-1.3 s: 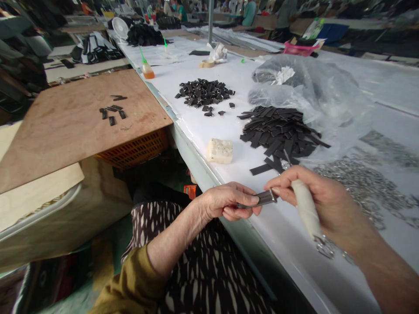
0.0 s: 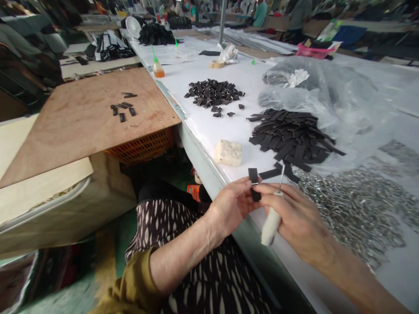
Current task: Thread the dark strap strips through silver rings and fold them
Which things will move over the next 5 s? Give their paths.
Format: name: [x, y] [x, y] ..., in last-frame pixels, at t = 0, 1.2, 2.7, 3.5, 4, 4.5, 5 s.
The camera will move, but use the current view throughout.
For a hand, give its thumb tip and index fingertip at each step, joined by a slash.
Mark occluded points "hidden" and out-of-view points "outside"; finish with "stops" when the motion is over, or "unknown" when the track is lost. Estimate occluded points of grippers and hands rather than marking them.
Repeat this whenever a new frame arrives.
white-handled awl: [272, 222] [288, 210] [287, 206] [281, 207] [321, 198] [300, 157] [270, 137]
dark strap strip: [254, 183] [257, 190] [257, 195] [254, 194] [242, 189] [231, 186] [223, 177]
left hand: [253, 183]/[262, 181] [264, 194]/[271, 201] [264, 202]/[269, 203] [263, 198]/[264, 202] [249, 192]/[249, 196] [237, 186]/[236, 192] [227, 176]/[229, 181]
right hand: [270, 201]/[259, 205] [265, 197]/[273, 198] [262, 199]/[273, 199] [259, 197]/[268, 200] [277, 186]/[278, 190] [262, 153]/[267, 159] [240, 139]/[245, 148]

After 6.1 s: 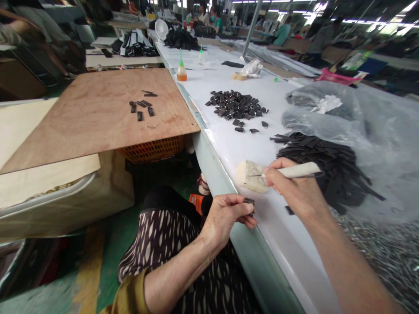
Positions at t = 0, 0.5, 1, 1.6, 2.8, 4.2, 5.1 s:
white-handled awl: [295, 172] [334, 183] [349, 221] [334, 221] [354, 235] [319, 242] [311, 246]
dark strap strip: [249, 204] [248, 202] [256, 203] [253, 202] [252, 205] [265, 208] [261, 218]
left hand: [255, 205]/[254, 211] [255, 205]/[255, 211] [265, 210]/[265, 215] [262, 205]/[261, 214] [261, 213]/[259, 218] [272, 219]/[267, 219] [264, 214]/[263, 226]
right hand: [266, 169]/[272, 179] [292, 174]/[294, 181] [305, 204]/[306, 209] [292, 206]/[293, 212] [299, 205]/[301, 200] [278, 216]/[287, 213] [273, 220]/[281, 216]

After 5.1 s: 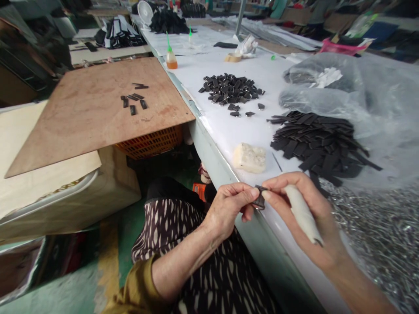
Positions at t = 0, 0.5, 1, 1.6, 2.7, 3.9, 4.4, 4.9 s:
white-handled awl: [302, 213] [327, 220] [332, 200] [328, 202] [366, 246] [341, 271] [353, 278] [357, 276]
dark strap strip: [259, 197] [258, 204] [257, 141] [261, 112] stops
dark strap strip: hidden [286, 183] [286, 183] hidden [287, 217] [291, 226] [292, 225] [279, 211]
silver ring: [258, 207] [265, 217] [281, 152] hidden hidden hidden hidden hidden
silver ring: hidden hidden hidden hidden hidden [312, 215] [305, 209] [285, 213]
left hand: [258, 190]/[258, 202] [274, 207]/[268, 209] [284, 141]/[278, 141] [308, 191]/[309, 192] [317, 223]/[307, 223] [315, 241]/[305, 213] [314, 236]/[305, 212] [294, 223]/[295, 216]
right hand: [267, 194]/[274, 190] [293, 200]/[297, 205] [333, 198]/[322, 192] [336, 202]/[322, 190] [363, 233]/[348, 234] [331, 240]/[316, 236] [323, 241]/[319, 239] [313, 236]/[307, 228]

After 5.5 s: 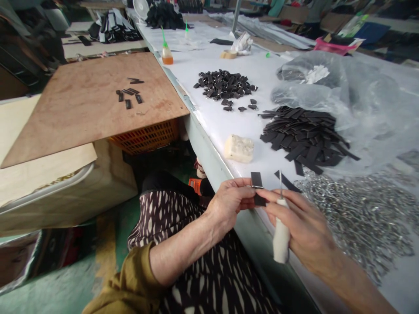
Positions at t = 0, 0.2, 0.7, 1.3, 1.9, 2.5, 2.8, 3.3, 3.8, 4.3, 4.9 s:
white-handled awl: [282, 234] [287, 239] [290, 219] [294, 209] [297, 208] [295, 206] [292, 206] [293, 205] [292, 206] [292, 205] [274, 197]
dark strap strip: [258, 188] [262, 189] [260, 187] [265, 187] [266, 189] [263, 190] [262, 190] [262, 190] [263, 190] [257, 189] [247, 180]
silver ring: [258, 187] [262, 190] [264, 194] hidden hidden hidden hidden hidden hidden hidden hidden
left hand: [260, 192]/[264, 187] [261, 193]/[264, 188] [265, 189]/[264, 196] [272, 195]/[272, 201] [268, 196]/[268, 202] [278, 203]/[275, 198] [271, 197]/[272, 198] [272, 196]/[272, 199] [274, 194]/[272, 201] [262, 188]/[263, 195] [252, 183]/[249, 186]
right hand: [276, 210]/[265, 211] [278, 214]/[267, 213] [270, 199]/[274, 194] [272, 192]/[281, 188] [270, 193]/[281, 192] [270, 194]/[278, 193] [267, 193]/[276, 192] [267, 192]/[276, 192] [269, 193]/[276, 192] [267, 191]/[274, 192] [254, 183]/[262, 186]

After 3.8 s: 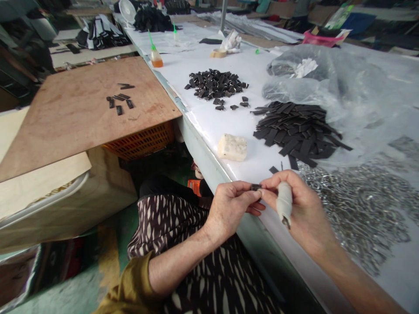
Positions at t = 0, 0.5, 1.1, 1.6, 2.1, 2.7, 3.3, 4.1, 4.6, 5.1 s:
white-handled awl: [284, 202] [284, 201] [266, 195] [264, 192] [264, 191] [276, 190] [320, 161] [259, 133] [253, 135] [252, 140]
dark strap strip: [256, 188] [250, 187] [239, 180] [240, 179] [241, 179] [238, 181] [236, 183] [225, 175] stops
left hand: [266, 191]/[266, 198] [255, 186]/[256, 193] [244, 182]/[241, 185] [243, 181]/[243, 186] [247, 182]/[246, 186] [242, 180]/[242, 185] [240, 179]/[240, 186] [229, 172]/[229, 178] stops
right hand: [262, 190]/[269, 189] [260, 189]/[266, 189] [246, 182]/[253, 184] [247, 180]/[252, 181] [245, 181]/[252, 180] [251, 177]/[260, 181] [267, 147]/[265, 152] [232, 137]/[238, 145] [231, 139]/[238, 148] [229, 142]/[236, 149]

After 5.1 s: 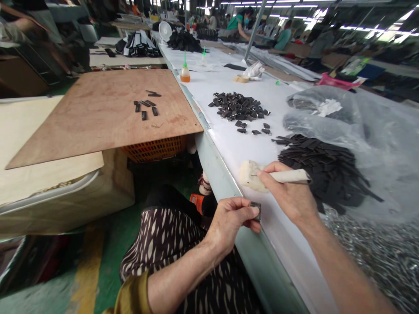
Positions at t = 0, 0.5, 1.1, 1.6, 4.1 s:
white-handled awl: [287, 176] [345, 190] [402, 263] [377, 257] hidden
dark strap strip: [256, 210] [264, 217] [283, 231] [280, 225] [277, 230]
left hand: [260, 209]/[258, 215] [269, 215]/[269, 221] [290, 231]/[286, 236] [286, 226]/[282, 231] [280, 229]/[280, 236]
right hand: [259, 172]/[266, 182] [298, 178]/[303, 188] [335, 232]/[334, 239] [320, 229]/[319, 239] unknown

